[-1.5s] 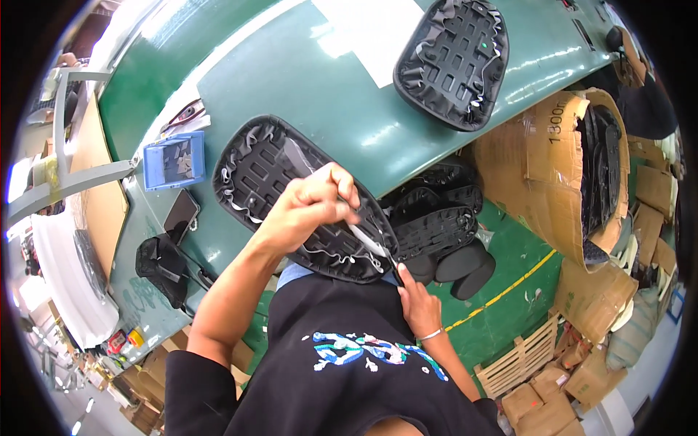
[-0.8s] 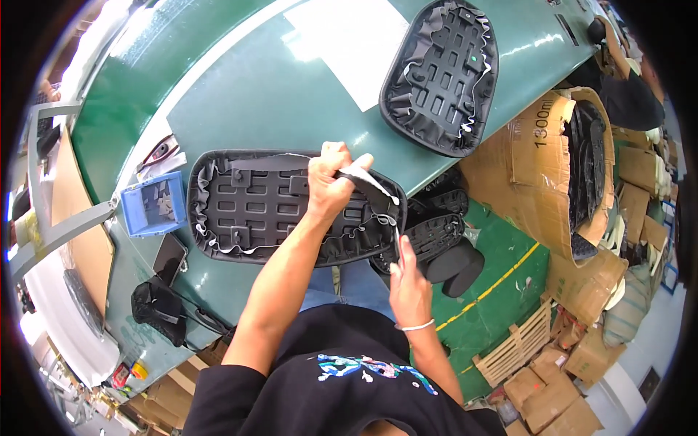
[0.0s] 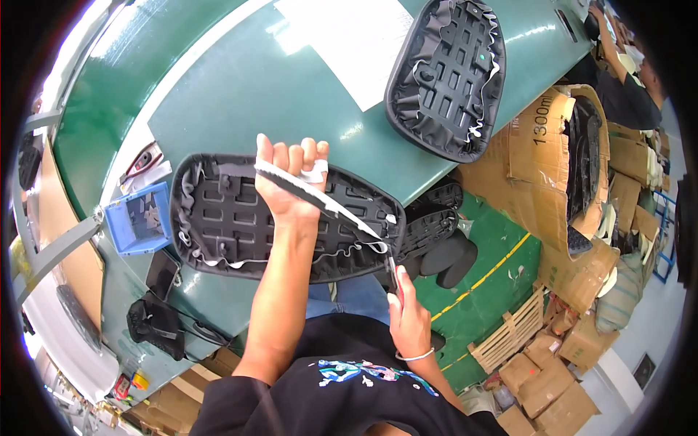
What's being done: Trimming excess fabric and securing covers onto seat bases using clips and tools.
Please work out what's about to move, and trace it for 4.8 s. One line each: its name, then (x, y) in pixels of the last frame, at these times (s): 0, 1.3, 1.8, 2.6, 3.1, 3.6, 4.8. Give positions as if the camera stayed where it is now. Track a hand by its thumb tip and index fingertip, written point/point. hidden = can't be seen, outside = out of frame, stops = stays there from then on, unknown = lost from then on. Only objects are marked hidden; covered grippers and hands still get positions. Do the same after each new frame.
red utility knife: (395, 279) (324, 124) (356, 192) (350, 164) (398, 191) (387, 228) (398, 215)
black padded seat: (286, 218) (299, 220) (169, 189) (298, 219) (266, 214) (253, 217) (252, 206)
black and white fabric strip: (316, 196) (265, 260) (144, 210) (282, 274) (220, 290) (264, 225) (257, 218)
left hand: (260, 136)/(277, 176) (296, 150)/(277, 168) (159, 142)/(146, 152) (290, 278)/(283, 263) (352, 209)/(338, 213) (248, 182)/(260, 195) (354, 206)/(348, 188)
right hand: (393, 294)/(405, 268) (351, 131)/(305, 121) (370, 216)/(356, 176) (343, 202)/(352, 148) (404, 199)/(396, 166) (397, 248)/(391, 214) (398, 235)/(402, 198)

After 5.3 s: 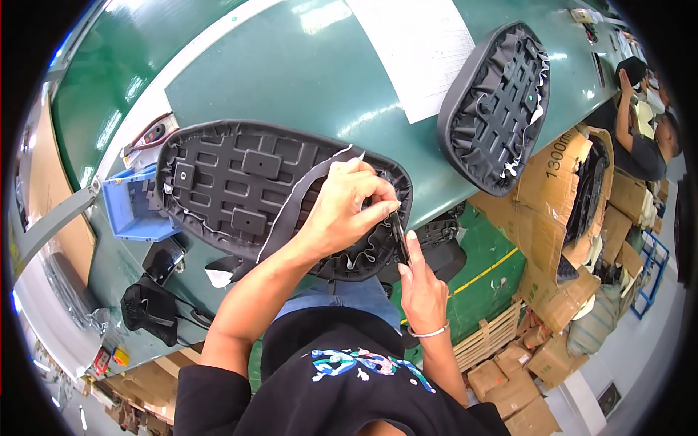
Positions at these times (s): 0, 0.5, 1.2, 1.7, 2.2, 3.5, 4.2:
red utility knife: (400, 242) (397, 259) (420, 160) (414, 212) (379, 265) (429, 168) outside
black padded seat: (281, 198) (283, 182) (340, 226) (336, 226) (301, 209) (306, 197) (113, 58)
black and white fabric strip: (286, 218) (286, 219) (349, 248) (334, 246) (306, 257) (382, 285) (248, 2)
left hand: (392, 208)/(385, 204) (356, 148)/(347, 144) (381, 165)/(369, 153) (366, 145)/(352, 148) (368, 148)/(355, 166) (390, 313)/(404, 245) (181, 37)/(174, 57)
right hand: (402, 264)/(415, 230) (397, 283)/(409, 250) (449, 176)/(420, 151) (418, 239)/(425, 201) (370, 287)/(392, 247) (393, 190)/(420, 166) outside

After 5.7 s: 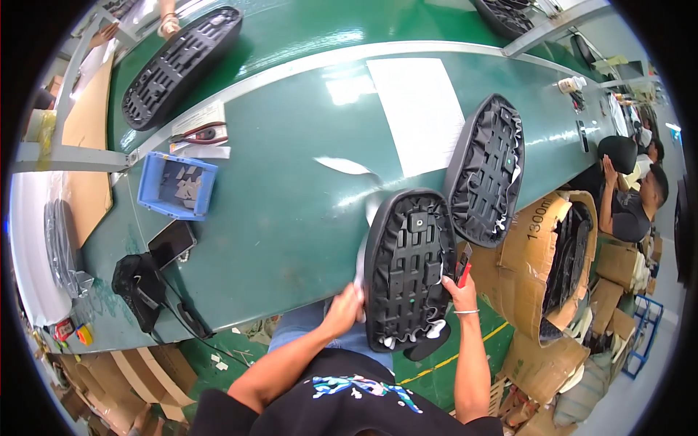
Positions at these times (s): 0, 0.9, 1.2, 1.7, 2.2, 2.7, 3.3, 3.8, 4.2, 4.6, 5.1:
red utility knife: (465, 268) (390, 250) (373, 245) (374, 258) (376, 269) (387, 342) (421, 234) (402, 259) (401, 271) (402, 259) (393, 238)
black padded seat: (410, 269) (303, 260) (303, 257) (303, 257) (296, 258) (316, 264) (319, 230) (307, 222) (307, 220) (304, 217) (302, 215)
black and white fabric strip: hidden hidden hidden hidden (340, 246) (260, 315) (300, 245) (297, 235) (295, 233) (298, 209) (290, 221)
left hand: (357, 292)/(360, 294) (357, 246)/(346, 239) (352, 239)/(344, 236) (344, 238)/(339, 239) (329, 242)/(326, 242) (144, 302)/(152, 297) (378, 245)/(374, 235) (364, 258)/(347, 256) (363, 257)/(341, 254) (375, 222)/(366, 217) (367, 236)/(349, 237)
right hand: (444, 276)/(452, 261) (392, 263)/(397, 241) (387, 264)/(376, 234) (387, 281)/(373, 252) (388, 290)/(379, 261) (391, 357)/(390, 334) (399, 247)/(424, 221) (415, 282)/(404, 253) (410, 292)/(403, 264) (410, 278)/(408, 248) (409, 261)/(396, 232)

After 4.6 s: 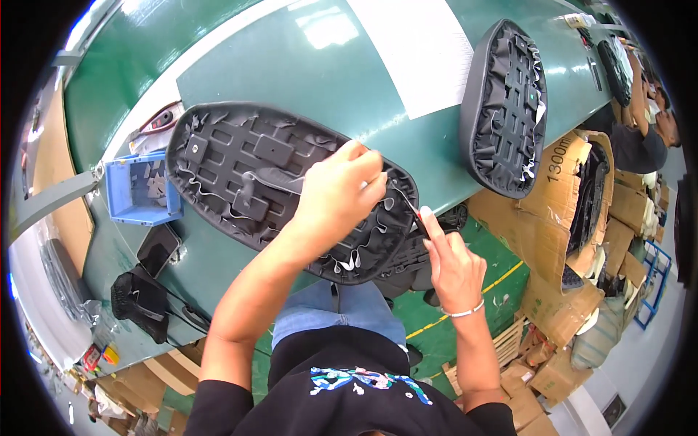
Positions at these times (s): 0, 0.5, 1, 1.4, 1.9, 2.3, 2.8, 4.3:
red utility knife: (420, 222) (407, 199) (432, 236) (415, 221) (384, 286) (435, 187) (368, 62) (395, 258)
black padded seat: (290, 192) (290, 193) (288, 193) (285, 195) (281, 192) (288, 180) (329, 201) (273, 198)
black and white fabric strip: (281, 181) (275, 197) (274, 170) (288, 150) (325, 170) (337, 133) (252, 153) (160, 189)
left hand: (383, 182)/(371, 178) (375, 201)/(352, 205) (366, 192)/(374, 180) (378, 200)/(367, 195) (307, 117)/(291, 138) (315, 113)/(296, 98) (361, 136)/(344, 113) (91, 149)/(99, 148)
right hand: (431, 243)/(426, 210) (428, 225)/(410, 192) (427, 255)/(440, 217) (415, 240)/(424, 201) (378, 308)/(400, 275) (404, 193)/(445, 173) (366, 89)/(376, 52) (389, 275)/(403, 240)

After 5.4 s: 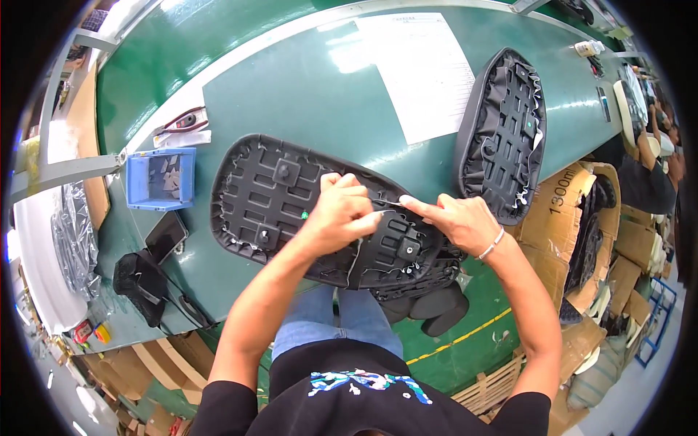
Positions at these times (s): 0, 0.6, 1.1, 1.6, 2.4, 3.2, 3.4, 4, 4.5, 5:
red utility knife: (404, 206) (442, 238) (425, 272) (489, 192) (363, 57) (406, 207) (368, 176) (371, 179) (392, 227) (401, 317)
black padded seat: (322, 214) (324, 217) (327, 216) (320, 168) (156, 30) (156, 30) (156, 30) hidden hidden hidden
black padded seat: hidden hidden hidden outside (306, 17) (312, 219) (311, 218) (296, 211) (277, 201) (310, 208)
black and white fabric strip: (360, 256) (355, 272) (307, 213) hidden hidden hidden hidden hidden hidden hidden
black and white fabric strip: hidden hidden hidden hidden hidden hidden hidden hidden (344, 205) (220, 306)
left hand: (376, 219)/(358, 222) (389, 226)/(391, 220) (261, 119)/(283, 162) (223, 139)/(233, 147) (221, 84)/(226, 85) (353, 171)/(341, 174) (350, 179)/(341, 185) (336, 192)/(323, 200) (326, 206)/(319, 203) (82, 287)/(93, 274)
right hand: (435, 219)/(407, 202) (450, 256)/(442, 227) (422, 291)/(435, 262) (461, 187)/(468, 178) (344, 73)/(351, 65) (406, 224)/(412, 192) (390, 203)/(372, 166) (397, 200)/(370, 164) (406, 250)/(393, 214) (398, 338)/(405, 311)

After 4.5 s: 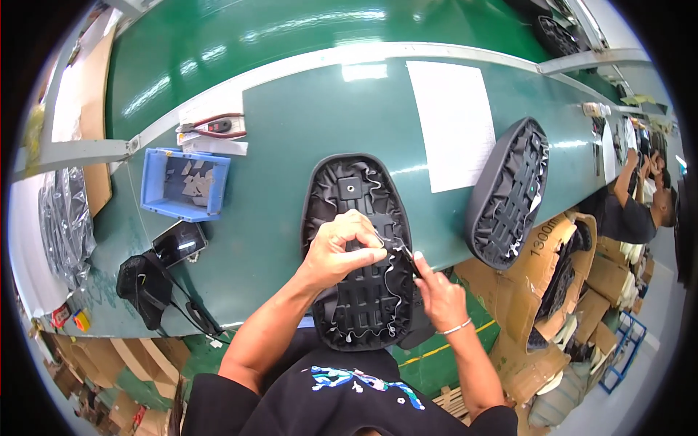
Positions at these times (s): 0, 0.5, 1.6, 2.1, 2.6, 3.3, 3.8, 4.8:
red utility knife: (413, 265) (404, 337) (428, 268) (428, 297) (403, 321) (444, 197) (413, 220) (408, 325)
black padded seat: (357, 253) (394, 269) (352, 285) (353, 288) (347, 293) (376, 279) (373, 278) (347, 275)
black and white fabric strip: (390, 251) (271, 331) (378, 312) (344, 322) (390, 265) (356, 294) (359, 296) (244, 249)
left hand: (380, 252)/(373, 249) (144, 335)/(144, 310) (407, 274)/(393, 274) (400, 274)/(401, 266) (402, 251)/(374, 252) (345, 238)/(322, 218) (387, 233)/(373, 242) (125, 257)/(123, 234)
right hand: (420, 284)/(418, 256) (399, 354)/(410, 333) (448, 281)/(434, 267) (428, 318)/(439, 295) (393, 342)/(414, 320) (407, 215)/(448, 185) (433, 236)/(421, 208) (413, 341)/(419, 323)

